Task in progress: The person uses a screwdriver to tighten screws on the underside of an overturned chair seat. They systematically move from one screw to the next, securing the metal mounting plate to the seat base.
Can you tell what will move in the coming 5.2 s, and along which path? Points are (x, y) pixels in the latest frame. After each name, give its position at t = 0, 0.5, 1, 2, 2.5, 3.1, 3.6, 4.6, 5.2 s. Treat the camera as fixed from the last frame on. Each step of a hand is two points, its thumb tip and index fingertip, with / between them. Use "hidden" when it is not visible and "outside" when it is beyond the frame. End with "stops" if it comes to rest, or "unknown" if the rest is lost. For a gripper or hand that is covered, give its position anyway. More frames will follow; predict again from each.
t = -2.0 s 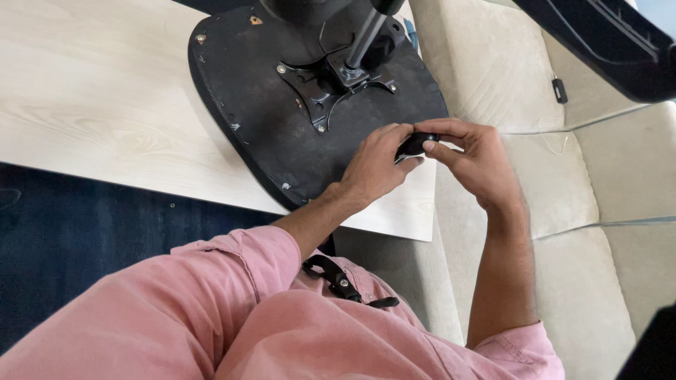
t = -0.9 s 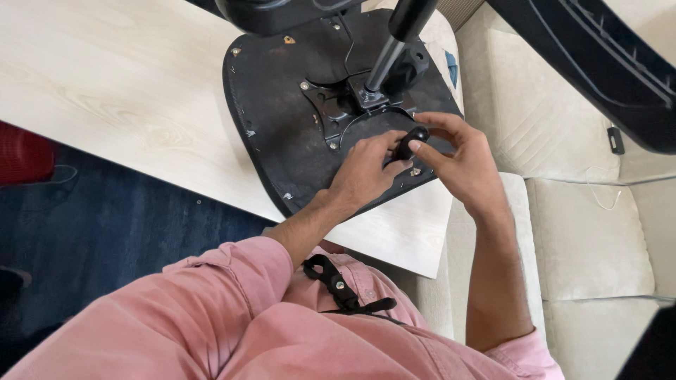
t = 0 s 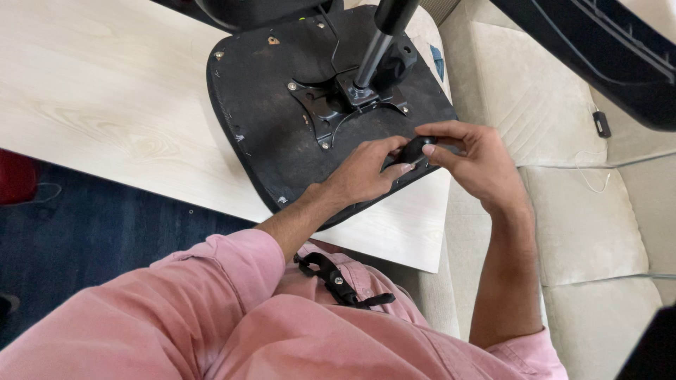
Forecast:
left hand: (413, 170)/(418, 150) (418, 175)/(411, 150) (420, 168)/(415, 146) (423, 171)/(416, 138) (421, 171)/(411, 148) (425, 163)/(415, 132) (424, 175)/(413, 143) (418, 160)/(411, 140) (412, 168)/(404, 150)

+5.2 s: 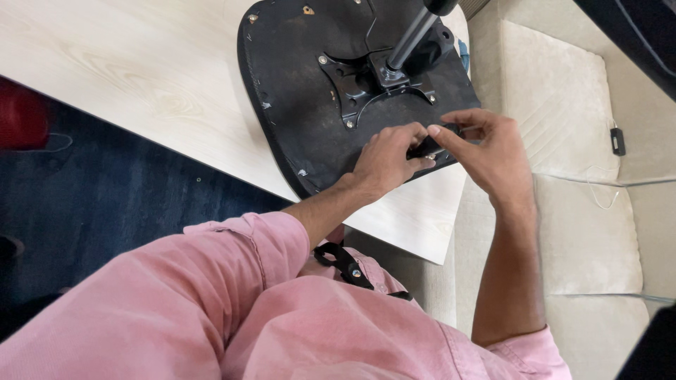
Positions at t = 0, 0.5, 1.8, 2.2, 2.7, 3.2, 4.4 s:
left hand: (428, 165)/(421, 145) (428, 162)/(431, 141) (428, 165)/(436, 145) (428, 164)/(434, 145) (436, 170)/(438, 142) (440, 172)/(434, 144) (438, 167)/(435, 151)
right hand: (438, 136)/(451, 126) (439, 139)/(443, 117) (439, 145)/(448, 123) (443, 148)/(449, 125) (441, 148)/(449, 128) (439, 145)/(452, 137) (436, 155)/(441, 127)

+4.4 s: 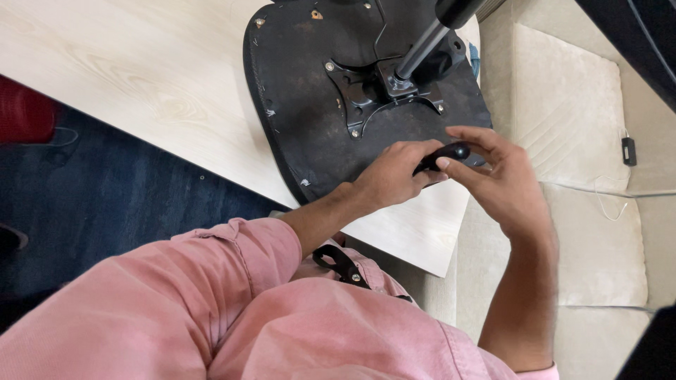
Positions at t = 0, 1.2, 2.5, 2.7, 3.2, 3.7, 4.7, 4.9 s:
left hand: (447, 176)/(445, 159) (434, 173)/(436, 157) (434, 172)/(434, 153) (434, 180)/(432, 159) (435, 181)/(431, 160) (439, 174)/(442, 154) (445, 186)/(450, 158) (440, 184)/(442, 166)
right hand: (446, 165)/(452, 136) (447, 151)/(459, 128) (451, 152)/(462, 133) (449, 151)/(455, 139) (450, 146)/(461, 143) (453, 152)/(462, 135) (455, 162)/(455, 148) (453, 163)/(457, 150)

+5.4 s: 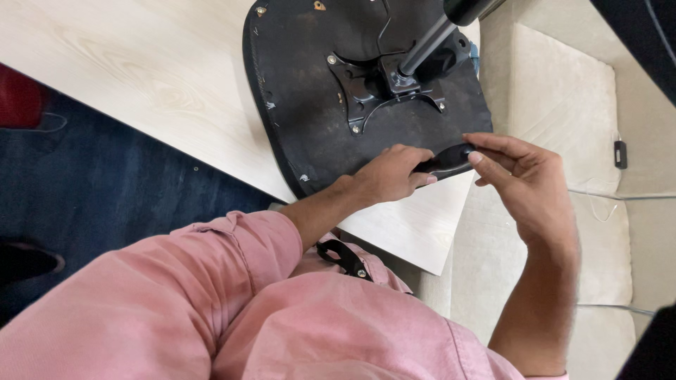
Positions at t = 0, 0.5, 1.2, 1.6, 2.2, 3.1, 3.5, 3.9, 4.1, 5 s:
black-handled screwdriver: (443, 160) (445, 165) (444, 166) (444, 170) (441, 170) (444, 167) (448, 187) (443, 168) (440, 173) (425, 163)
left hand: (435, 181)/(433, 165) (439, 180)/(444, 167) (448, 184)/(452, 162) (449, 187)/(452, 165) (450, 193)/(454, 164) (447, 189)/(441, 168) (450, 198)/(451, 171) (446, 181)/(449, 164) (441, 191)/(437, 173) (400, 186)/(392, 184)
right hand: (469, 157)/(470, 138) (472, 154)/(472, 139) (472, 160)/(472, 139) (465, 154)/(465, 146) (463, 165)/(467, 152) (463, 153)/(466, 152) (464, 154)/(462, 145) (469, 155)/(471, 144) (461, 157)/(467, 151) (443, 144)/(468, 156)

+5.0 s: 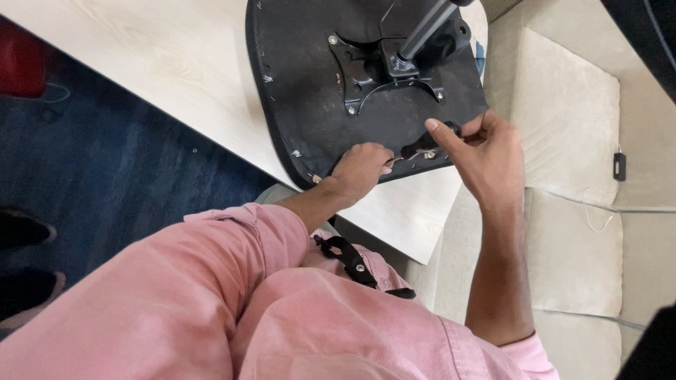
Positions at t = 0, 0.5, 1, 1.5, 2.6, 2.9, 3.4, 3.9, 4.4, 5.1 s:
right hand: (434, 126)/(458, 140) (433, 129)/(443, 114) (440, 130)/(448, 118) (431, 134)/(441, 118) (446, 127)/(450, 104) (434, 127)/(441, 114) (436, 126)/(440, 109) (443, 127)/(451, 105) (449, 132)/(455, 110) (437, 124)/(440, 112)

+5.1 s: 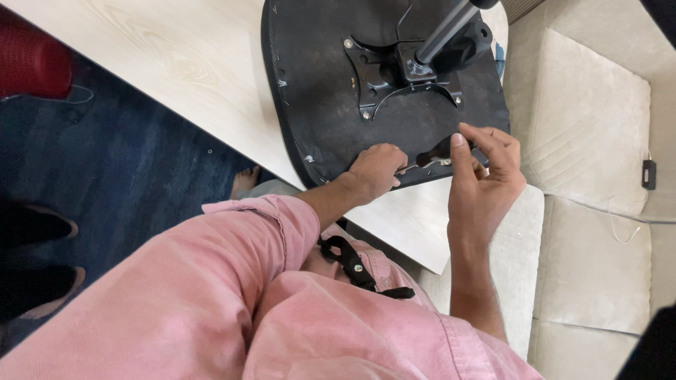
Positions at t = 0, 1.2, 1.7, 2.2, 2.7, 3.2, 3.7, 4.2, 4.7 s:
right hand: (456, 134)/(459, 123) (455, 138)/(464, 126) (455, 133)/(464, 120) (454, 130)/(462, 118) (461, 131)/(470, 111) (464, 138)/(476, 114) (466, 136)/(476, 115) (467, 138)/(478, 118) (476, 145)/(486, 123)

